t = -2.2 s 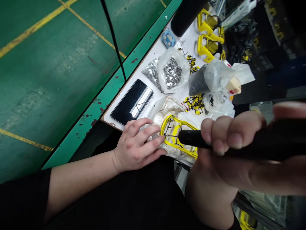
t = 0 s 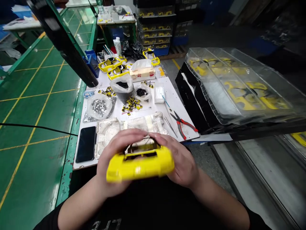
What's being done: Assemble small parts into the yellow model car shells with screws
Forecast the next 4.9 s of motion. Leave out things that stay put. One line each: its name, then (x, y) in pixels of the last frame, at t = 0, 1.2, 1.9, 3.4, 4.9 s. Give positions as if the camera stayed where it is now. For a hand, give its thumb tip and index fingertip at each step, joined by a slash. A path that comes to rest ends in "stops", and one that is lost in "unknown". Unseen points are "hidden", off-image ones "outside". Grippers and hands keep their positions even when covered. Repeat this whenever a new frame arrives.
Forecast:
yellow model car shell: (141, 161) (156, 175) (164, 171) (165, 177) (145, 143)
red-handled pliers: (181, 124) (191, 147) (174, 146) (168, 145) (155, 168)
left hand: (146, 160)/(145, 139) (139, 149)/(156, 132) (161, 170)/(155, 130) (169, 158)/(162, 138) (149, 182)/(127, 124)
right hand: (157, 159)/(154, 136) (191, 152)/(188, 142) (177, 155)/(172, 142) (172, 154)/(169, 140) (165, 170)/(153, 151)

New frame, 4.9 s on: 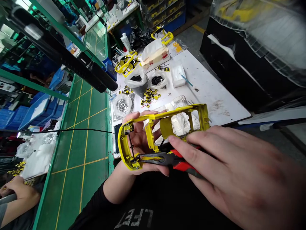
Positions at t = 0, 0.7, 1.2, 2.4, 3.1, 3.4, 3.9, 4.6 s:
yellow model car shell: (160, 133) (159, 135) (143, 120) (171, 135) (171, 135) (172, 136) (172, 135) (174, 134)
red-handled pliers: (171, 160) (173, 160) (227, 103) (201, 93) stops
left hand: (170, 175)/(138, 115) (173, 173)/(142, 117) (148, 124)/(145, 94) (184, 166)/(168, 116) (183, 154)/(168, 117) (183, 158)/(169, 116) (184, 160)/(167, 116) (186, 167)/(168, 122)
right hand: (193, 162)/(172, 141) (193, 164)/(173, 148) (225, 114)/(231, 96) (175, 129)/(170, 117) stops

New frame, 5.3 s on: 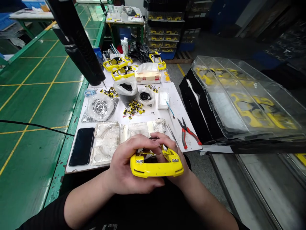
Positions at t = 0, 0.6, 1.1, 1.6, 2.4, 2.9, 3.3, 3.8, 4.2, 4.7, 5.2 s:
left hand: (169, 196)/(160, 148) (168, 199)/(160, 151) (169, 198)/(159, 155) (171, 186)/(165, 155) (168, 200)/(161, 153) (170, 193)/(164, 155) (168, 201)/(160, 157) (172, 212)/(161, 161) (171, 190)/(164, 155) (170, 199)/(161, 153) (167, 194)/(159, 156)

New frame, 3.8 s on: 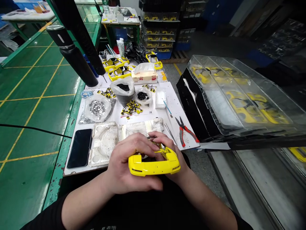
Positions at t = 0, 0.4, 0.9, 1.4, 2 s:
left hand: (169, 206)/(158, 158) (169, 185)/(161, 152) (168, 195)/(158, 150) (165, 190)/(156, 153) (164, 188)/(149, 161)

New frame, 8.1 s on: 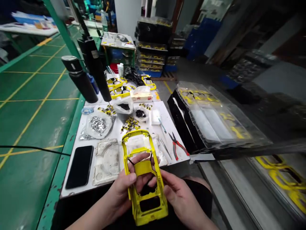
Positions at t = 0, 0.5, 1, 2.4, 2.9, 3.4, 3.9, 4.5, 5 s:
yellow model car shell: (143, 176) (141, 187) (140, 185) (135, 191) (138, 190) stops
small yellow and black part: hidden hidden hidden (132, 130) (144, 147) (154, 171) (152, 170) (140, 166) (151, 168)
left hand: (136, 178)/(150, 155) (129, 170)/(146, 164) (128, 174)/(146, 165) (125, 175)/(146, 170) (128, 174)/(147, 169) stops
right hand: (164, 183)/(153, 173) (158, 168)/(157, 160) (160, 170)/(158, 162) (132, 134)/(134, 127) (147, 153)/(148, 152) (152, 173)/(153, 171) (151, 173)/(151, 171) (147, 173)/(145, 171) (153, 160)/(151, 161)

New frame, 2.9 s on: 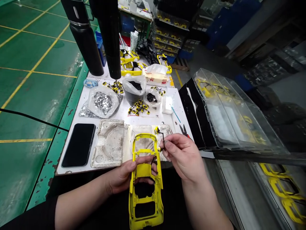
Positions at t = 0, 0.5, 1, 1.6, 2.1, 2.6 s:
small yellow and black part: (160, 135) (175, 167) (171, 165) (155, 158) (166, 161) (165, 158)
right hand: (164, 143)/(164, 142) (171, 169)/(174, 166) (168, 168)/(169, 166) (163, 167)/(162, 164) (168, 152)/(167, 154) (169, 153)/(168, 155)

